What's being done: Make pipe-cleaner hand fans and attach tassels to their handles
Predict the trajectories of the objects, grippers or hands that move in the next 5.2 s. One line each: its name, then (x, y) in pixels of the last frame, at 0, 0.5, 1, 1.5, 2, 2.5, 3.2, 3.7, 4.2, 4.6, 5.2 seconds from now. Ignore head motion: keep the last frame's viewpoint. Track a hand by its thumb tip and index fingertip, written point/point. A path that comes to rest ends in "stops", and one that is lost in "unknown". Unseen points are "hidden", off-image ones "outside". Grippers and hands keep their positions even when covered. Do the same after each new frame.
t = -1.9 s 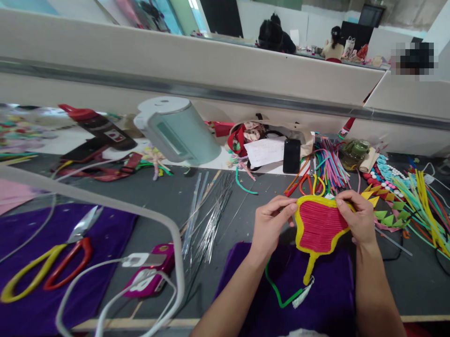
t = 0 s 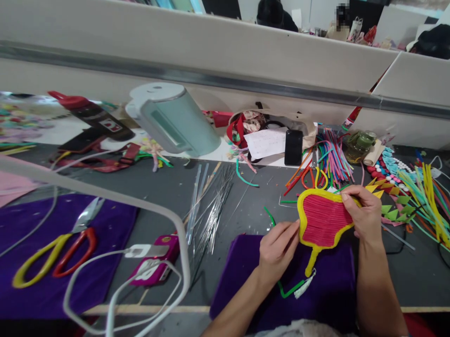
left hand: (296, 235)/(303, 224) (295, 234)/(303, 224) (294, 236)/(303, 224) (295, 229)/(300, 221) (295, 227)/(299, 212) (293, 224)/(298, 209) (290, 226)/(291, 223) (290, 228)/(293, 227) (294, 229)/(298, 226) stops

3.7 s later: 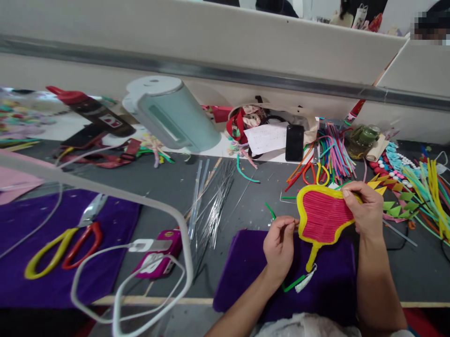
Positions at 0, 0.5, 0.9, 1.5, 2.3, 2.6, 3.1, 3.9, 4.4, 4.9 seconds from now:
left hand: (291, 224)/(294, 223) (295, 225)/(298, 222) (295, 224)/(298, 222) (295, 225)/(299, 223) (296, 234)/(304, 222) (298, 237)/(303, 220) (300, 238)/(303, 221) (305, 241)/(301, 221) stops

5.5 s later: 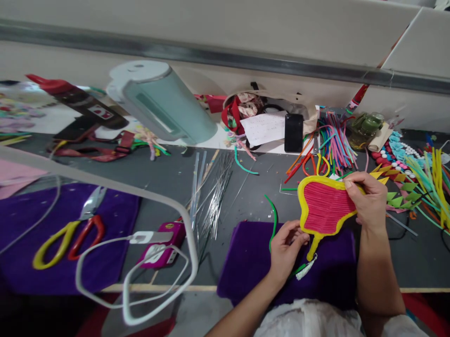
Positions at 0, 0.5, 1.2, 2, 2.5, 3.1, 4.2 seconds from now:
red and yellow pipe-cleaner fan with white tassel: (325, 208) (326, 207) (326, 208) (327, 207) (326, 204) (330, 201) (334, 202)
left hand: (308, 235)/(304, 225) (311, 239)/(305, 225) (311, 235)/(309, 233) (312, 234)/(313, 231) (313, 231)/(312, 228) (315, 227)/(312, 228) (307, 236)/(303, 230)
right hand: (347, 183)/(346, 186) (347, 184)/(346, 187) (349, 184)/(348, 188) (351, 183)/(349, 187) (349, 182)/(348, 186) (352, 179)/(351, 182) (357, 179)/(355, 182)

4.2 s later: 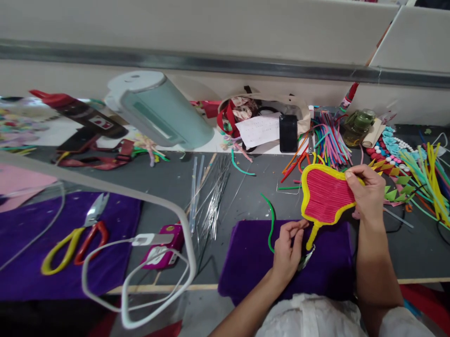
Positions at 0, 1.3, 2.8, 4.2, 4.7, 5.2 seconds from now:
red and yellow pipe-cleaner fan with white tassel: (326, 198) (325, 198) (291, 192) stops
left hand: (302, 233)/(299, 227) (302, 223)/(302, 221) (266, 140)/(278, 144) (285, 143)/(277, 146) (286, 147)/(281, 147) (284, 148)/(280, 148)
right hand: (347, 173)/(346, 177) (346, 173)/(345, 177) (294, 133)/(300, 136) (330, 162)/(323, 164) (316, 198)/(310, 202) (314, 215)/(312, 214)

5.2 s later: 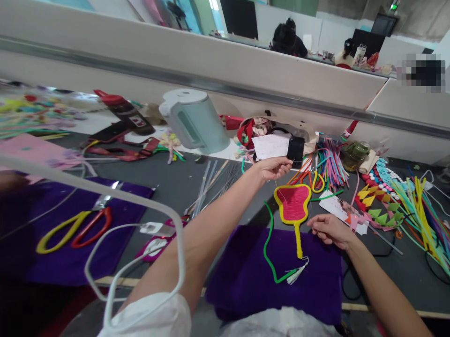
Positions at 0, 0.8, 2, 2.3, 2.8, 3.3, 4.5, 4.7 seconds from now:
left hand: (292, 164)/(289, 163) (296, 157)/(290, 156) (289, 168)/(290, 169) (290, 171)/(292, 172) (292, 169)/(290, 170) (298, 167)/(294, 169) (288, 170)/(288, 171) (288, 169)/(287, 171)
right hand: (312, 226)/(309, 227) (303, 228)/(294, 210) (303, 241)/(296, 236) (301, 240)/(294, 235) (300, 234)/(297, 229) (302, 231)/(298, 229) (297, 232)/(292, 228) (299, 233)/(295, 227)

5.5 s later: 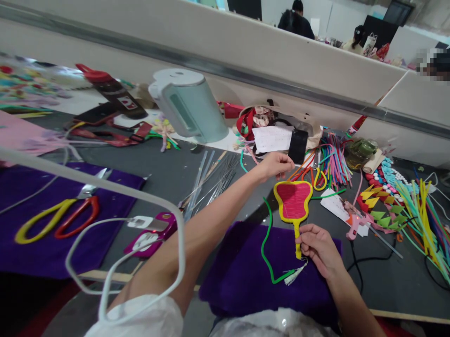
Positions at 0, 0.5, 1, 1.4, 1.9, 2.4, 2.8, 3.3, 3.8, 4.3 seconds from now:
left hand: (292, 169)/(294, 170) (295, 173)/(297, 176) (296, 176)/(299, 180) (299, 175)/(300, 180) (302, 175)/(304, 177) (304, 176)/(306, 179) (309, 172)/(309, 176) (327, 156)/(328, 160) (329, 141)/(329, 146) (331, 144)/(331, 149)
right hand: (300, 237)/(301, 232) (303, 235)/(305, 233) (303, 233)/(306, 231) (304, 231)/(306, 229) (306, 231)/(307, 229) (308, 232)/(309, 230) (311, 230)/(312, 228) (322, 216)/(322, 214) (333, 205)/(335, 206) (330, 207)/(330, 205)

